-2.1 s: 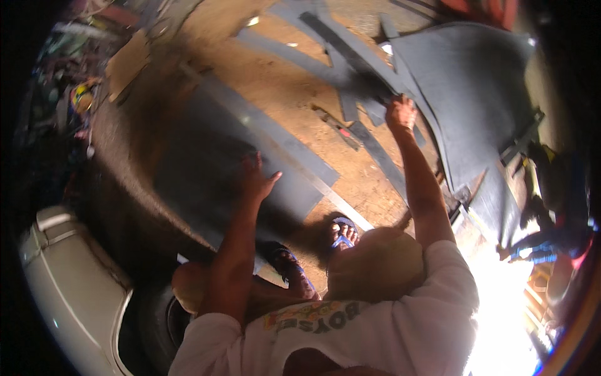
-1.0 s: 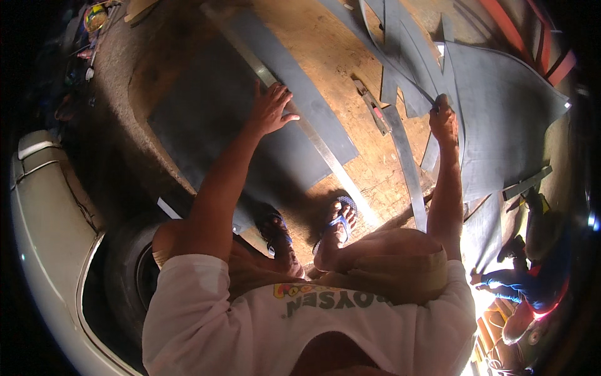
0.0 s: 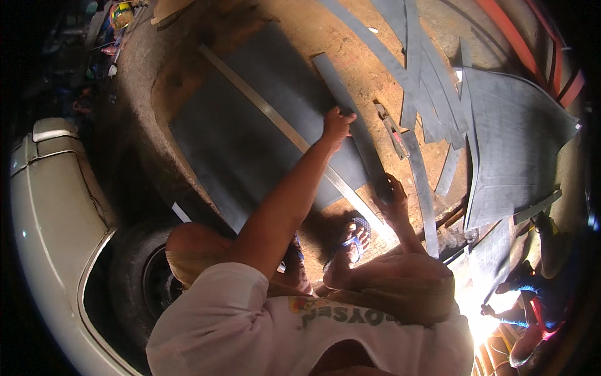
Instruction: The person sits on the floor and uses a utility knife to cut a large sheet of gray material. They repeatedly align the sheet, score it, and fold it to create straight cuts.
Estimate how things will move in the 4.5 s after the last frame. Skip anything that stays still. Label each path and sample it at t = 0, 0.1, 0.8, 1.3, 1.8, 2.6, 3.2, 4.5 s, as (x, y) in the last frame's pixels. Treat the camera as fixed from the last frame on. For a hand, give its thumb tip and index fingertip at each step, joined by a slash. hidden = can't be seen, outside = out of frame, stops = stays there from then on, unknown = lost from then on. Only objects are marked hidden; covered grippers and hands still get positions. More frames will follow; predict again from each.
gray rubber strip: (350, 115) (346, 112) (328, 108) (342, 120) (346, 126) (333, 106) (327, 104) (348, 122)
left hand: (356, 113)/(339, 107) (339, 97)/(322, 91) (317, 84)/(291, 68) (325, 89)/(296, 69) (323, 85)/(293, 66) (321, 78)/(292, 60) stops
right hand: (373, 198)/(387, 173) (360, 185)/(375, 157) (355, 187)/(368, 167) (364, 197)/(379, 181) (362, 191)/(376, 177) stops

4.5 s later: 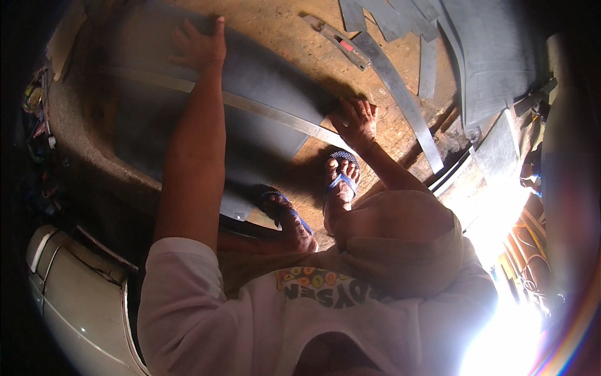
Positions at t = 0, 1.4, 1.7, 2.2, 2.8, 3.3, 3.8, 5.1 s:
gray rubber strip: (263, 59) (238, 48) (253, 58) (256, 56) (231, 70) stops
left hand: (224, 18)/(184, 20) (229, 19)/(189, 20) (223, 20)/(183, 22) (225, 18)/(184, 19) (236, 53)/(202, 38) (266, 76)/(231, 52) (278, 96)/(241, 73) (297, 85)/(256, 52)
right hand: (332, 118)/(340, 98) (334, 118)/(344, 99) (332, 118)/(341, 99) (331, 117)/(342, 97) (364, 32)/(375, 12) outside outside (324, 115)/(322, 111)

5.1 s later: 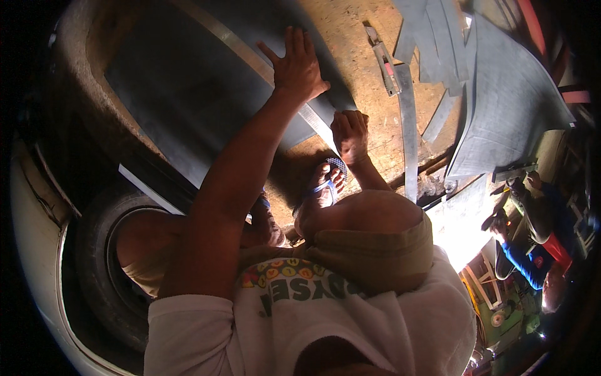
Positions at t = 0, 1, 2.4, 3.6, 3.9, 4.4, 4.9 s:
long metal ruler: (277, 82) (277, 82) (277, 82) (277, 82) (277, 82) (232, 57) (320, 83)
gray rubber strip: (317, 47) (317, 47) (317, 47) (281, 10) (293, 1) outside outside
small white chalk piece: hidden (341, 116) hidden outside stops
left hand: (325, 82)/(305, 34) (327, 79)/(304, 33) outside outside outside (241, 34)/(209, 16) (248, 16)/(223, 0)
right hand: (336, 120)/(337, 115) (346, 123)/(345, 118) outside (307, 59)/(330, 41) (318, 56)/(339, 37) (397, 103)/(418, 80) (340, 144)/(355, 130)

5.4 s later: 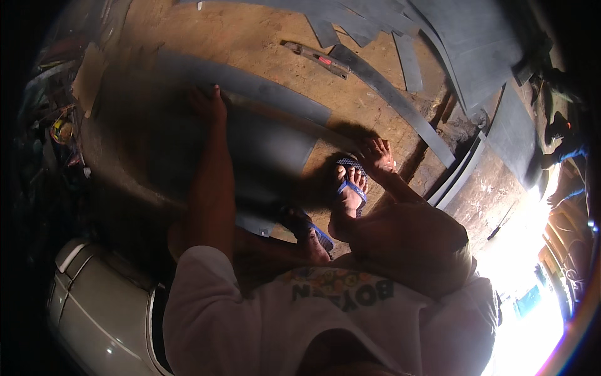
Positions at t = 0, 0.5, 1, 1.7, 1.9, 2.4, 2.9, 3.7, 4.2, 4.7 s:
long metal ruler: (268, 113) (238, 101) (242, 99) (235, 102) (241, 99) (260, 105) (271, 108) (261, 111) (246, 98) (250, 96)
left hand: (217, 85)/(190, 87) (211, 83)/(184, 84) (215, 78)/(179, 85) (200, 73)/(167, 80) (208, 72)/(180, 78) (207, 75)/(183, 78) unknown
right hand: (357, 155)/(358, 142) (353, 149)/(356, 137) (371, 158)/(373, 151) (367, 162)/(365, 151) (358, 153)/(359, 140) (348, 155)/(349, 139) (343, 148)/(342, 133) (337, 147)/(334, 130) (340, 142)/(339, 130) (340, 143)/(339, 130)

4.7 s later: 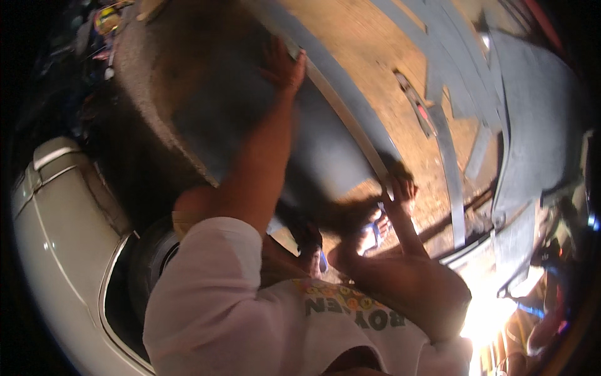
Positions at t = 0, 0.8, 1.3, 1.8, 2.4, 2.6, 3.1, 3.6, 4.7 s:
long metal ruler: (333, 99) (343, 120) (346, 118) (323, 88) (325, 92) (326, 93) (341, 115) (336, 108) (331, 108)

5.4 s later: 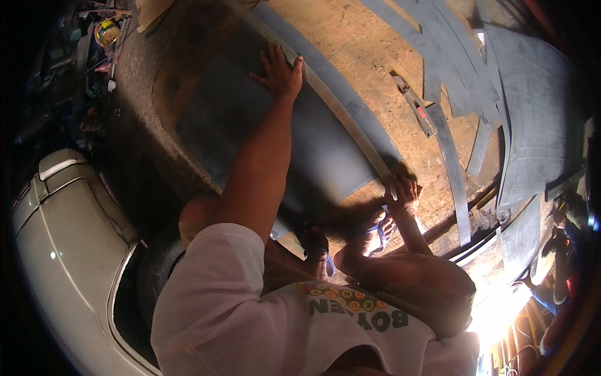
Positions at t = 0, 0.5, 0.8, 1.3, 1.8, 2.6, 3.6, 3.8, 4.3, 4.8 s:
long metal ruler: (329, 99) (329, 100) (341, 117) (342, 118) (336, 105) stops
utility knife with red slider: (414, 104) (414, 104) (414, 104) (414, 104) (414, 104) (415, 101) (424, 116) (407, 108) (300, 41) (274, 24)
right hand: (389, 186)/(394, 175) (388, 187)/(394, 175) (389, 188)/(393, 176) (386, 188)/(394, 174) (443, 198)/(454, 188) (414, 114)/(423, 100) (418, 120)/(427, 111) (403, 115)/(410, 103) (301, 45)/(296, 30) (276, 30)/(278, 20)

